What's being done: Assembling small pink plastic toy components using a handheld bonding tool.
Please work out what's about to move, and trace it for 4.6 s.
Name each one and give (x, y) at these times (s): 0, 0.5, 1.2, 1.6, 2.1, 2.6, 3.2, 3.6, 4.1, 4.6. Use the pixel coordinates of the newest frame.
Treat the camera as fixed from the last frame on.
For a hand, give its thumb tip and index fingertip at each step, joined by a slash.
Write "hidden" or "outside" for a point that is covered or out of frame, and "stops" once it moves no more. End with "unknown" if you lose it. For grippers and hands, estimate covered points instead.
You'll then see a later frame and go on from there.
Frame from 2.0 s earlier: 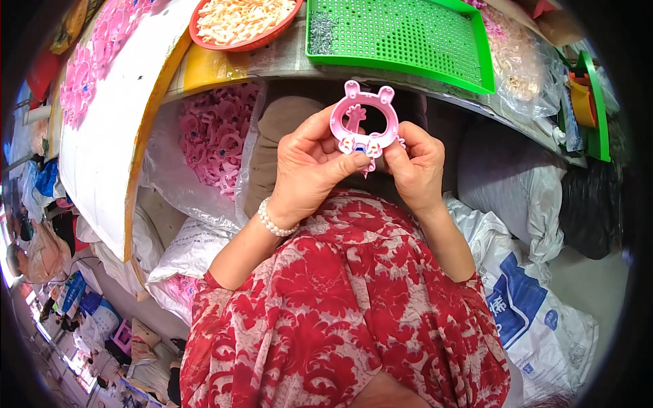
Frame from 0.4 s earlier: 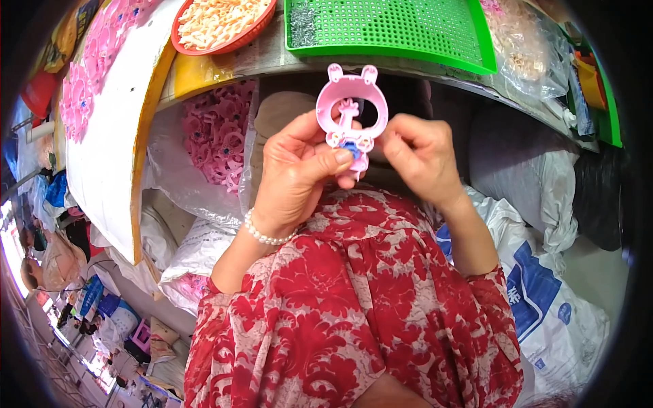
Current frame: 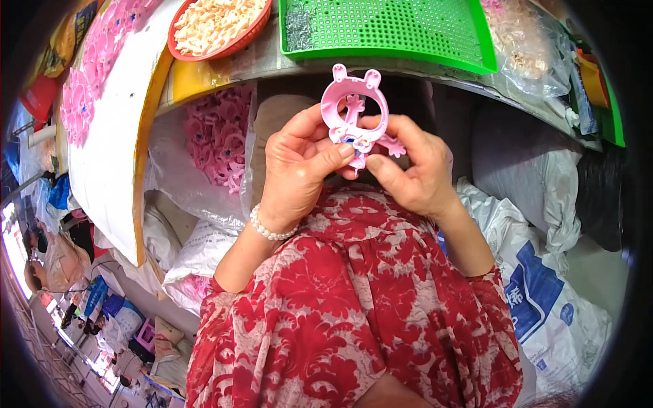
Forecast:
pink plastic toy frame with ears: (354, 115) (348, 115) (349, 87) (365, 59) (366, 47) (364, 46) (368, 48) (351, 36) (344, 53) (339, 49)
left hand: (350, 146)/(344, 102) (340, 148)/(336, 104) (335, 125)/(332, 63) (346, 111)/(339, 32) (343, 99)/(338, 15) (334, 98)/(330, 17) (339, 86)/(339, 11) (329, 82)/(324, 8) (323, 89)/(315, 16) (332, 79)/(324, 23)
right hand: (373, 148)/(371, 129) (367, 145)/(360, 130) (384, 126)/(371, 103) (393, 112)/(398, 101) (398, 101)/(386, 66) (391, 101)/(368, 79) (399, 89)/(378, 79) (385, 78)/(360, 64) (370, 86)/(356, 84) (365, 97)/(348, 80)

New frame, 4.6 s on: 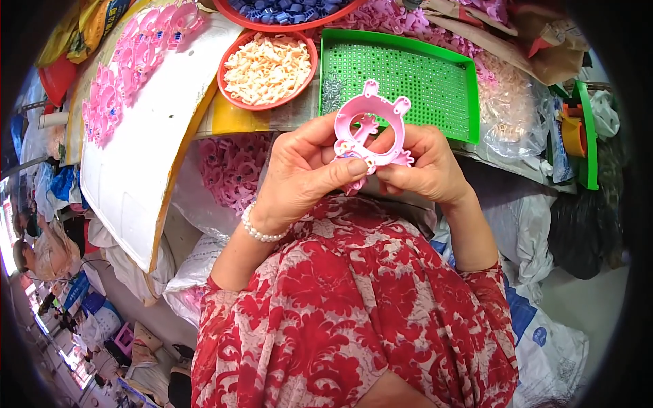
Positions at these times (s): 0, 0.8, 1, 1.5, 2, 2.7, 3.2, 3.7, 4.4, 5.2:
pink plastic toy frame with ears: (368, 135) (362, 124) (363, 124) (366, 118) (360, 124) (361, 129) (364, 133) (361, 133) (345, 131) (348, 126)
left hand: (363, 162)/(360, 110) (356, 155)/(365, 115) (357, 155)/(365, 114) (356, 145)/(357, 105) (359, 156)/(355, 109) (361, 162)/(348, 101) (360, 163)/(347, 100) (355, 163)/(345, 106) (348, 167)/(331, 109) (347, 157)/(328, 103)
right hand: (380, 172)/(369, 156) (387, 157)/(382, 141) (388, 154)/(379, 142) (404, 132)/(380, 134) (388, 135)/(368, 136) (384, 138)/(366, 137) (381, 135)/(367, 137) (382, 139)/(371, 142) (373, 136)/(361, 141) (377, 132)/(366, 148)

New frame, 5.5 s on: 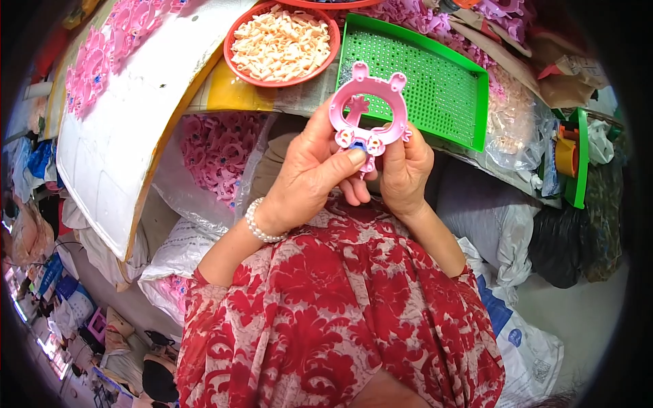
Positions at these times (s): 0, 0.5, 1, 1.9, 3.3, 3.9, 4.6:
pink plastic toy frame with ears: (367, 116) (372, 127) (364, 121) (364, 120) (374, 131) (376, 129) (368, 137)
left hand: (362, 154)/(357, 102) (368, 157)/(362, 106) (364, 157)/(369, 115) (362, 150)/(348, 97) (360, 144)/(375, 121) (368, 156)/(363, 107) (366, 162)/(366, 117)
right hand: (390, 128)/(377, 140) (395, 135)/(379, 146) (387, 146)/(379, 152) (386, 134)/(367, 143) (399, 144)/(387, 155) (406, 137)/(385, 142) (389, 149)/(374, 154)

